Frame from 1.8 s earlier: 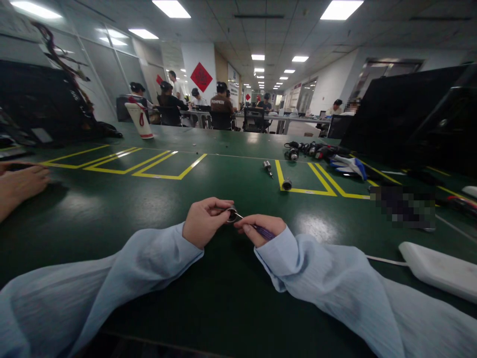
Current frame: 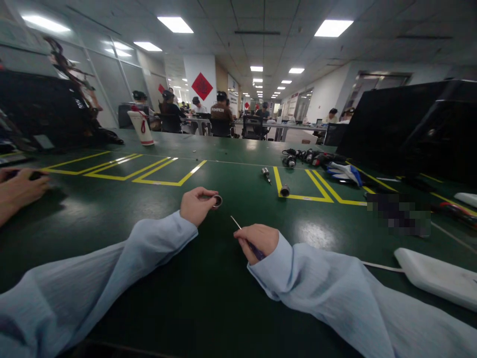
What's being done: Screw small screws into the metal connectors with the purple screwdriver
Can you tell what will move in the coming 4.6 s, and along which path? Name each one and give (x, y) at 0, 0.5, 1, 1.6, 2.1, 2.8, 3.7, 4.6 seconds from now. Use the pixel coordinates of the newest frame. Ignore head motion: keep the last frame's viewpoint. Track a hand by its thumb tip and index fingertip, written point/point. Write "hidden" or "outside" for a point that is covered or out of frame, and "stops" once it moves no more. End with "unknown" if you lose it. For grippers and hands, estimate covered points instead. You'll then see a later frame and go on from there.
purple screwdriver: (248, 241) (246, 239) (245, 241) (275, 233) (270, 228) (265, 215) (263, 218) (265, 219)
round metal connector: (217, 201) hidden hidden (237, 201) (244, 211) (242, 208) (242, 212) (242, 213)
right hand: (240, 241)/(232, 240) (238, 240)/(231, 240) (237, 243)/(230, 241) (262, 233)/(256, 236) (260, 226)/(254, 232) (263, 212)/(261, 216) (263, 210)/(257, 217) (264, 211)/(258, 219)

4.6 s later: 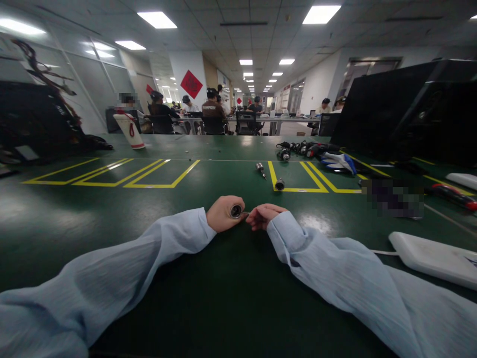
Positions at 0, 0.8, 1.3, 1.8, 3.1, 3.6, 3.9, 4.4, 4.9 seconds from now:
left hand: (247, 214)/(241, 216) (246, 213)/(241, 214) (245, 212)/(241, 213) (246, 212)/(240, 211) (248, 217)/(242, 217) (247, 213)/(241, 212) (248, 214)/(241, 214) (247, 211)/(241, 217) (241, 199)/(235, 209)
right hand: (256, 207)/(252, 216) (257, 207)/(248, 214) (254, 209)/(248, 215) (257, 205)/(249, 213) (254, 206)/(251, 217) (255, 203)/(250, 213) (257, 203)/(255, 215) (265, 200)/(264, 210) (268, 198)/(265, 205)

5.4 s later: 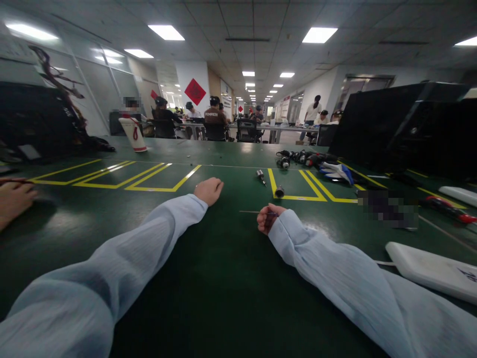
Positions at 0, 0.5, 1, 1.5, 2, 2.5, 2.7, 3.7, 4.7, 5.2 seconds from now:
purple screwdriver: (262, 214) (262, 215) (264, 214) (271, 205) (270, 205) (268, 205) (270, 208) (273, 208) (261, 223) (250, 258)
round metal connector: hidden hidden hidden (223, 210) (219, 204) (215, 199) (221, 201) (232, 212) (240, 246) (212, 229)
left hand: (224, 184)/(222, 189) (229, 191)/(225, 195) (236, 204)/(232, 207) (258, 232)/(248, 226) (262, 241)/(252, 230) (246, 212)/(239, 215) (232, 200)/(228, 207) (239, 214)/(242, 207) (251, 246)/(261, 241) (231, 230)/(231, 231)
right hand: (266, 206)/(264, 212) (264, 205)/(262, 212) (266, 205)/(264, 212) (274, 199)/(272, 203) (265, 206)/(265, 201) (264, 202)/(263, 202) (265, 198)/(263, 208) (260, 203)/(260, 205) (250, 224)/(246, 225) (237, 287)/(230, 253)

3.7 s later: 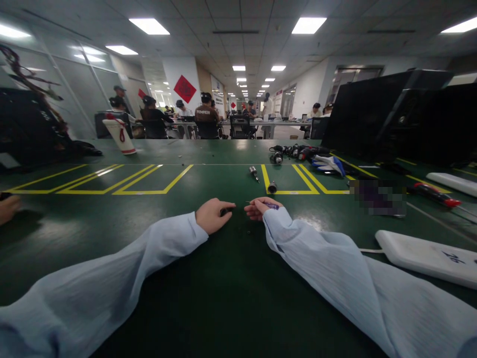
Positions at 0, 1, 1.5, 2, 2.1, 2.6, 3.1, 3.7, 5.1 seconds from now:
purple screwdriver: (264, 205) (252, 221) (241, 257) (235, 242) (236, 241) (267, 214) (271, 224) (271, 226) (254, 257)
round metal connector: (224, 212) (230, 246) (200, 231) (201, 226) (201, 226) (208, 223) (213, 230) (220, 232) (220, 239)
left hand: (231, 213)/(235, 205) (242, 245)/(251, 240) (220, 230)/(221, 231) (221, 225)/(222, 227) (222, 225)/(222, 227) (218, 235)/(224, 221) (227, 241)/(227, 224) (225, 244)/(232, 223) (227, 238)/(228, 227)
right hand: (250, 201)/(251, 203) (240, 223)/(237, 224) (228, 288)/(221, 253) (232, 275)/(225, 255) (234, 267)/(227, 253) (259, 202)/(257, 217) (261, 202)/(270, 227) (259, 205)/(266, 229) (234, 255)/(236, 261)

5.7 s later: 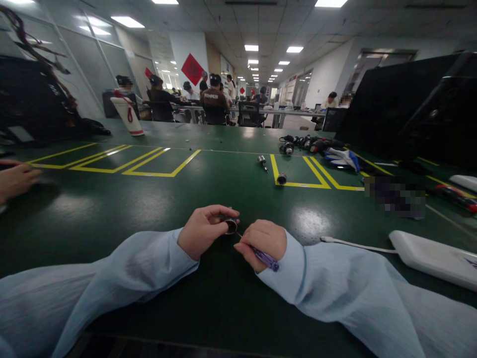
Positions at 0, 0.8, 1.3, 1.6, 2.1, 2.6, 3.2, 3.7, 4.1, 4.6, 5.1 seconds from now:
purple screwdriver: (258, 253) (283, 216) (281, 217) (285, 229) (271, 239) (270, 241) (265, 248) (264, 254) (264, 258) (260, 263) (260, 263)
round metal connector: (230, 226) (231, 221) (234, 220) (234, 216) (235, 219) (235, 220) (232, 225) stops
right hand: (236, 247)/(241, 252) (272, 197)/(278, 221) (261, 207)/(272, 230) (264, 216)/(266, 238) (250, 236)/(253, 240) (250, 237)/(252, 241) (244, 243)/(247, 245) (243, 247)/(245, 248) (241, 248)/(245, 250) (238, 251)/(244, 252) (238, 252)/(243, 252)

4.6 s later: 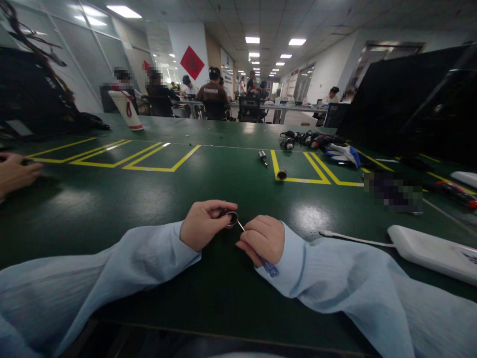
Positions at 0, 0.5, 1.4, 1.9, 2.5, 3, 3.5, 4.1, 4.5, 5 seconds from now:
purple screwdriver: (259, 255) (259, 254) (260, 255) (260, 256) (276, 239) (273, 216) (270, 221) (268, 228) (266, 235) (263, 246)
right hand: (238, 243)/(243, 244) (237, 244)/(243, 245) (240, 242)/(244, 245) (240, 243)/(244, 247) (251, 231)/(256, 246) (259, 202)/(265, 224) (257, 205)/(262, 229) (248, 225)/(247, 232) (246, 232)/(247, 237) (241, 238)/(243, 242)

